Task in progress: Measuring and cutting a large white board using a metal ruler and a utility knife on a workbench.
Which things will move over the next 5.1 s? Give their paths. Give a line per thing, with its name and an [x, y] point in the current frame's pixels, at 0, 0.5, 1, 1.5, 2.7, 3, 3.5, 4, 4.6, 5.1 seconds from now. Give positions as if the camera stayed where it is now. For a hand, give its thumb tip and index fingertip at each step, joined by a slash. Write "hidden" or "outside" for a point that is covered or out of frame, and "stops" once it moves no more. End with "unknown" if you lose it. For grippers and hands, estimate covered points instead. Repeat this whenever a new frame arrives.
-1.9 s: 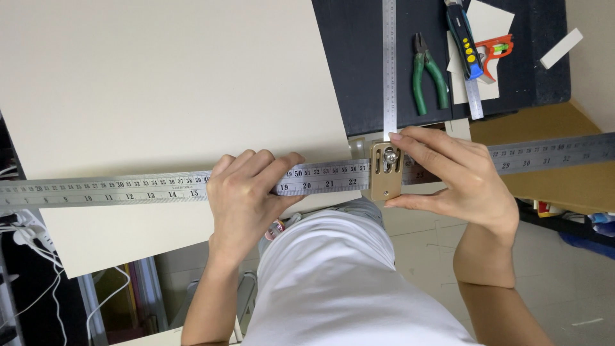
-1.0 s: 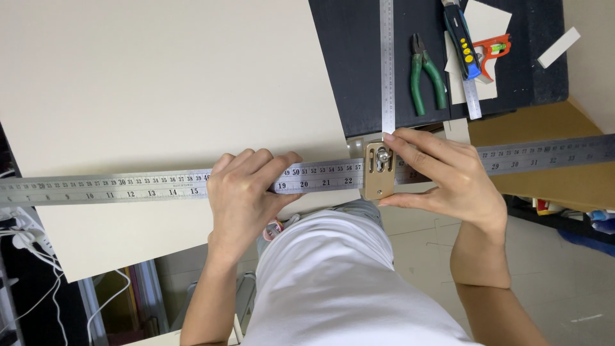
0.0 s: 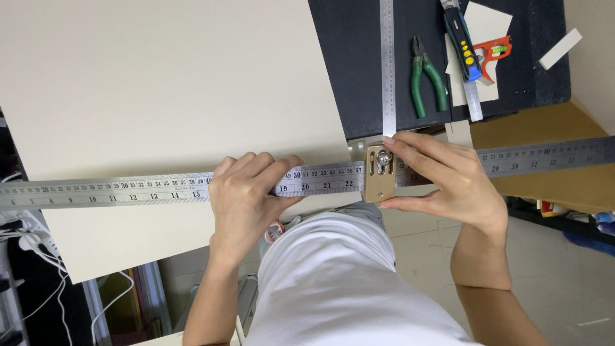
long steel ruler: [297, 181] [298, 181] [299, 181] [300, 179] [293, 147] [291, 148] [291, 147] [291, 147] [292, 149] [284, 146]
brass ruler stop: [380, 173] [382, 174] [383, 173] [382, 171] [340, 145] stops
left hand: [314, 194]/[295, 165] [311, 191]/[295, 166] [312, 191]/[297, 165] [312, 190]/[296, 164] [297, 163]/[293, 137] [318, 158]/[314, 125] [337, 148]/[336, 133] stops
right hand: [379, 206]/[388, 143] [380, 206]/[391, 144] [382, 207]/[393, 145] [382, 204]/[390, 143] [342, 165]/[340, 126] [342, 164]/[339, 127] [343, 163]/[340, 128] [344, 146]/[338, 131] [335, 144]/[339, 137] [338, 139]/[351, 134]

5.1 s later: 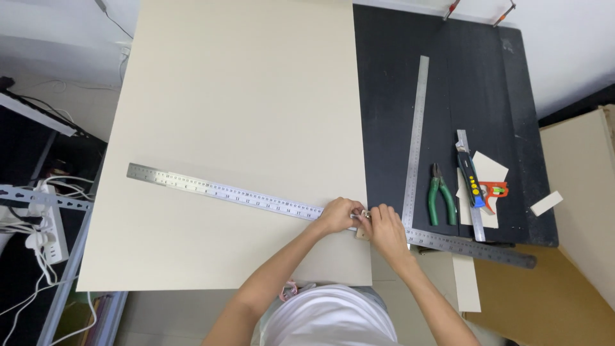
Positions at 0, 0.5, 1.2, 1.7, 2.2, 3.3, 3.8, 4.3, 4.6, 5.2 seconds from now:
long steel ruler: [313, 213] [313, 213] [315, 213] [321, 220] [333, 227] [318, 237] [371, 226] [269, 258] [158, 207] [205, 162]
brass ruler stop: [362, 224] [362, 224] [360, 223] [364, 226] [378, 235] [370, 256] [424, 279] [316, 236] [194, 182] [168, 156]
left hand: [361, 226]/[362, 215] [362, 227]/[364, 215] [361, 226]/[362, 215] [362, 227]/[362, 213] [379, 237]/[378, 221] [367, 258]/[375, 239] [407, 252]/[426, 252] [217, 291]/[230, 258] [131, 238]/[135, 198] [180, 159]/[175, 142]
right hand: [361, 220]/[372, 219] [369, 219]/[375, 222] [364, 214]/[372, 221] [367, 252]/[359, 253] [376, 241]/[374, 254] [375, 310]/[371, 322] [396, 281]/[409, 280] [308, 250]/[330, 217] [191, 194]/[205, 179] [152, 177]/[172, 158]

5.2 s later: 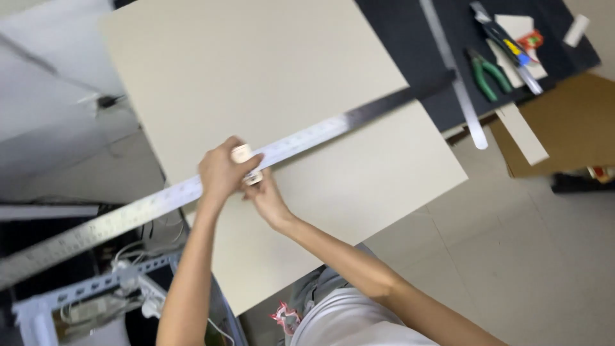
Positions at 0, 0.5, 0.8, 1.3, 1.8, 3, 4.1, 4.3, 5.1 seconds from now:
long steel ruler: [281, 151] [228, 124] [228, 124] [228, 127] [223, 130] [138, 44] [131, 46] [130, 45] [130, 39]
brass ruler stop: [247, 163] [186, 129] [192, 125] [193, 126] [185, 132] [103, 62] stops
blue and black utility knife: [504, 40] [504, 40] [504, 40] [504, 40] [487, 4] outside outside outside outside
left hand: [262, 159]/[244, 147] [200, 124]/[182, 119] [203, 121]/[183, 113] [203, 122]/[185, 117] [198, 135]/[183, 126] [91, 51]/[101, 57] [275, 5]/outside [280, 1]/outside outside
right hand: [243, 189]/[248, 164] [438, 104]/[439, 101] [464, 71]/[486, 57] [482, 54]/[496, 48] [476, 18]/[480, 16] outside outside outside outside

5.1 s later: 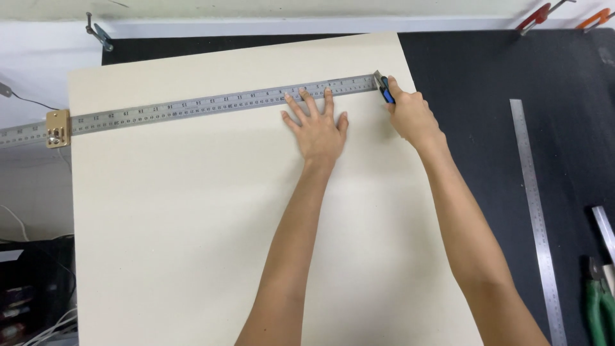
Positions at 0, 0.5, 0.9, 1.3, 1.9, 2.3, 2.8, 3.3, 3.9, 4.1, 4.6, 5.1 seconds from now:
long steel ruler: [113, 119] [108, 120] [118, 119] [147, 115] [149, 185] [146, 258] [149, 267] [149, 259] [148, 254] [146, 256] [155, 267] [142, 258]
brass ruler stop: [58, 129] [58, 129] [58, 129] [58, 129] [92, 196] [86, 267] [86, 274] [87, 263] [79, 269] stops
blue and black utility knife: [385, 90] [388, 104] [366, 77] [380, 73] [399, 124] [410, 196] [425, 218] [433, 231] [433, 222] [430, 218] [451, 240] [461, 239]
left hand: [345, 115]/[329, 93] [345, 115]/[328, 93] [349, 118]/[331, 94] [92, 96]/[92, 80] [86, 194]/[93, 195] [80, 248]/[84, 251] [77, 259]/[86, 264] [75, 242]/[85, 250] [326, 249]/[327, 227] [392, 245]/[390, 219] [396, 244]/[399, 217] [395, 242]/[396, 216]
right hand: [387, 106]/[388, 81] [390, 121]/[391, 96] [370, 91]/[380, 88] [382, 87]/[396, 83] [397, 139]/[408, 129] [407, 209]/[414, 194] [420, 227]/[423, 216] [425, 234]/[424, 219] [424, 222]/[424, 213] [420, 218]/[422, 208] [449, 256]/[452, 224] [457, 260]/[456, 223]

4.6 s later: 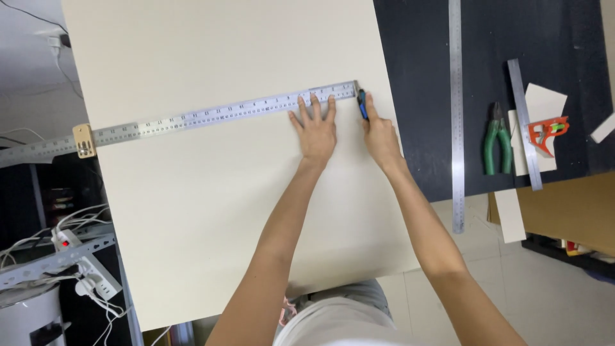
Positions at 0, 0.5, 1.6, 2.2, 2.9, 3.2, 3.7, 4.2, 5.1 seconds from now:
long steel ruler: [133, 131] [124, 128] [146, 141] [151, 157] [132, 146] [129, 179] [133, 239] [133, 250] [133, 254]
brass ruler stop: [85, 140] [85, 140] [93, 152] [97, 164] [72, 157] [68, 191] [83, 248] [92, 251] [88, 258]
blue and black utility knife: [362, 104] [370, 101] [422, 139] [421, 197] [406, 171] [387, 181] [332, 229] [333, 246] [333, 250]
large white board: [240, 120] [240, 120] [243, 112] [249, 128] [231, 111] [221, 131] [237, 186] stops
left hand: [331, 120]/[333, 96] [331, 119]/[332, 96] [106, 138]/[105, 141] [106, 150]/[104, 138] [83, 135]/[95, 134] [86, 169]/[94, 176] [86, 228]/[101, 212] [95, 236]/[108, 229] [92, 240]/[102, 243]
right hand: [365, 120]/[368, 93] [370, 121]/[372, 92] [414, 152]/[426, 154] [416, 194]/[422, 190] [400, 167]/[402, 169] [379, 182]/[384, 176] [325, 237]/[334, 226] [325, 257]/[337, 245] [325, 260]/[334, 251]

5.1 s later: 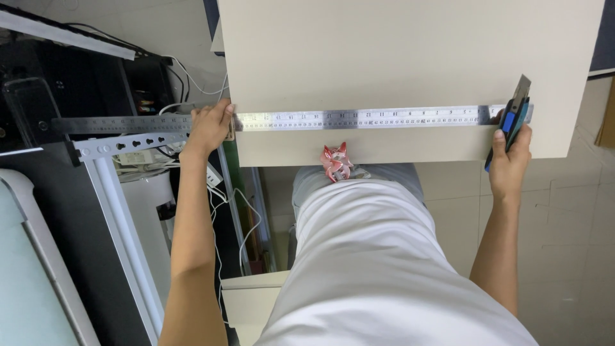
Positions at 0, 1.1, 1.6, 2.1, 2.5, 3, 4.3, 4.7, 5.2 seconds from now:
long steel ruler: [275, 121] [277, 121] [268, 120] [286, 119] [302, 122] [301, 121] [247, 27] outside outside
brass ruler stop: [230, 124] [232, 123] [228, 123] [228, 123] [228, 123] [228, 123] [169, 34] outside outside
blue and black utility knife: [510, 120] [515, 115] [516, 111] [556, 124] [541, 131] [546, 139] [545, 166] [471, 156] [584, 174]
left hand: [230, 106]/[233, 115] [224, 101]/[233, 106] [313, 86]/[315, 57] [477, 108]/[498, 43] [482, 108]/[502, 42] [482, 108]/[503, 42] outside/[132, 38] outside outside
right hand: [500, 131]/[506, 124] [507, 126]/[515, 115] [509, 124]/[517, 113] [546, 138]/[552, 125] [537, 155]/[557, 123] [547, 165]/[555, 130] [518, 163]/[526, 161] [447, 164]/[451, 152] [552, 168]/[563, 170]

